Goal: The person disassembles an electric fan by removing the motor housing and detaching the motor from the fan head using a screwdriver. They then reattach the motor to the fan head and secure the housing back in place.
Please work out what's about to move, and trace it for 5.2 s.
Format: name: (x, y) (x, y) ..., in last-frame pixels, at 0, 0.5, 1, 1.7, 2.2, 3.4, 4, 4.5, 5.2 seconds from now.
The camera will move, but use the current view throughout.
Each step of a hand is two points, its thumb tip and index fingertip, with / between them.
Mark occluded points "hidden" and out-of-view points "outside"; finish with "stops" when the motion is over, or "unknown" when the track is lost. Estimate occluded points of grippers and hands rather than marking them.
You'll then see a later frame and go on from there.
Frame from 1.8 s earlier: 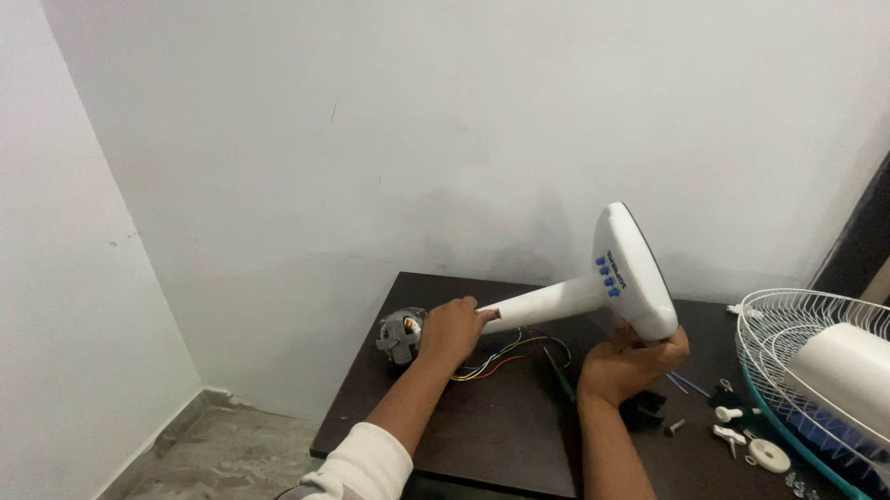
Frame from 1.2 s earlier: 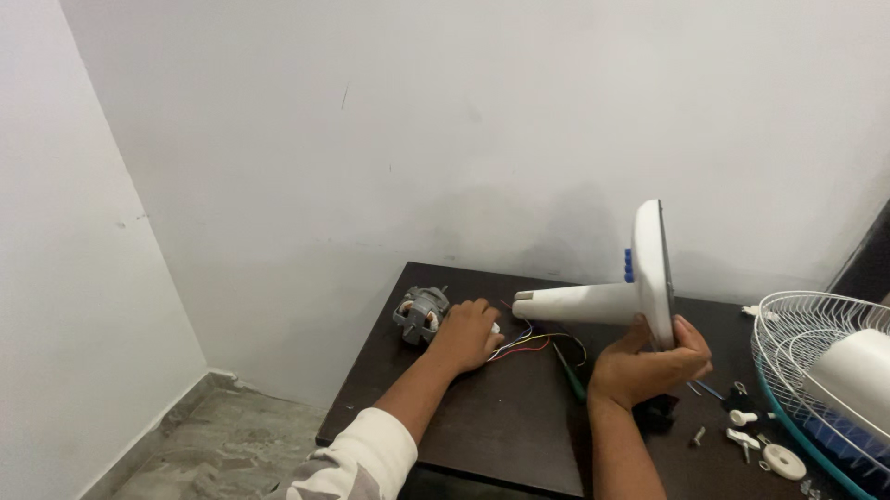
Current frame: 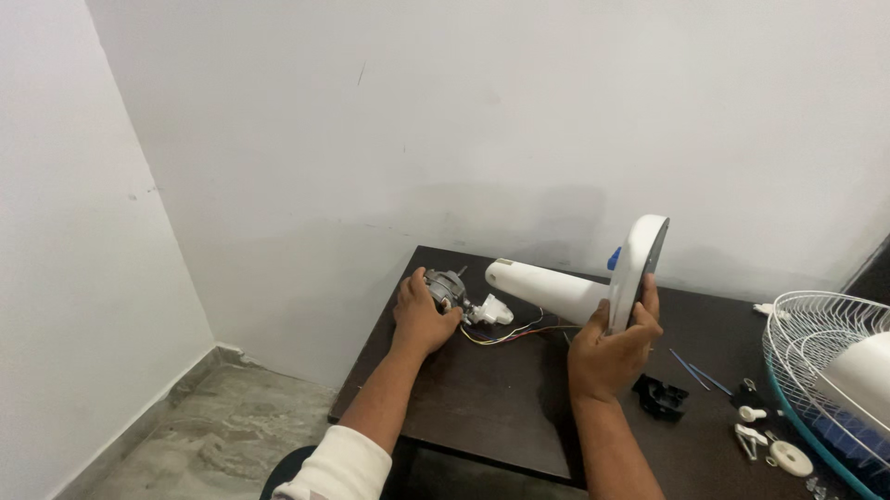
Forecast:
white fan stand with black base plate: (619, 287) (620, 283) (581, 277) (554, 271) (520, 294) (546, 299) (550, 301) (551, 305) (557, 302)
metal fan motor with white neck joint: (445, 289) (438, 272) (449, 266) (458, 258) stops
green-handled screwdriver: (584, 361) (584, 361) (584, 361) (584, 361) (584, 361) (591, 366) (604, 370) (561, 376) (511, 377)
left hand: (459, 310)/(418, 269) (450, 294)/(411, 275) (462, 304)/(425, 265) (481, 313)/(460, 281) (419, 254)/(456, 257) (500, 311)/(489, 317) (507, 320)/(494, 317) (505, 333)/(497, 324) (509, 338)/(502, 324)
right hand: (602, 302)/(630, 305) (601, 299)/(623, 304) (560, 304)/(568, 306) (512, 317)/(511, 319) (483, 351)/(464, 336) (593, 381)/(616, 377) (621, 364)/(633, 374) (556, 365)/(573, 374) (515, 381)/(516, 374)

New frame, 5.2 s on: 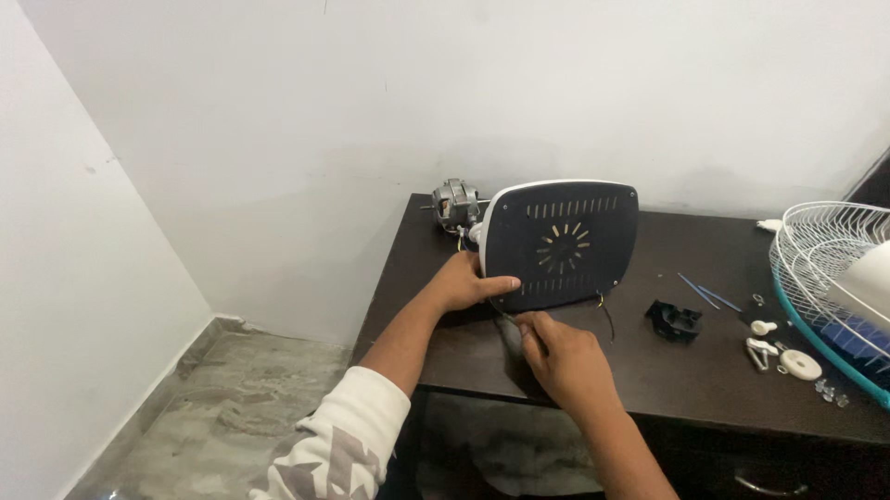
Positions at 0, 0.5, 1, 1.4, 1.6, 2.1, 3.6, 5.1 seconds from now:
green-handled screwdriver: (520, 325) (535, 329) (532, 332) (533, 333) (531, 332) (538, 329) (533, 318) (524, 321)

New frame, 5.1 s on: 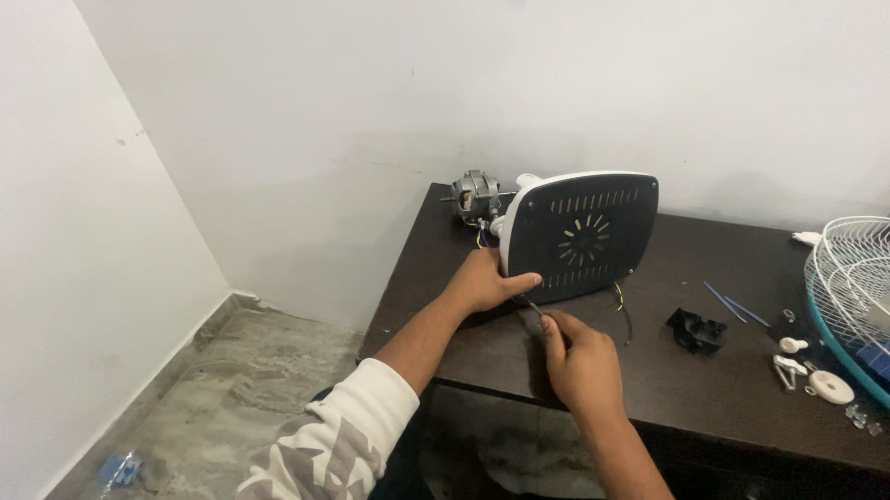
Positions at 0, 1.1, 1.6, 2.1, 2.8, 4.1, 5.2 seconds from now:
green-handled screwdriver: (547, 319) (556, 329) (554, 320) (563, 322) (552, 321) (557, 332) (559, 334)

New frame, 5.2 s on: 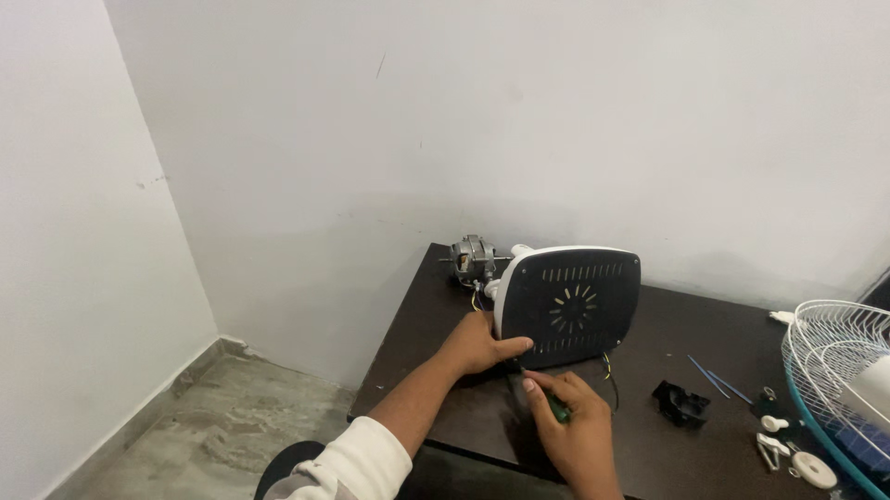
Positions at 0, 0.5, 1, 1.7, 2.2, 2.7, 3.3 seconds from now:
green-handled screwdriver: (548, 396) (552, 400) (560, 392) (556, 397) (565, 401) (519, 392) (518, 380)
right hand: (531, 388)/(532, 372) (535, 394)/(538, 382) (543, 382)/(549, 390) (537, 391)/(537, 382) (542, 388)/(544, 381) (529, 379)/(536, 376) (533, 362)/(541, 367)

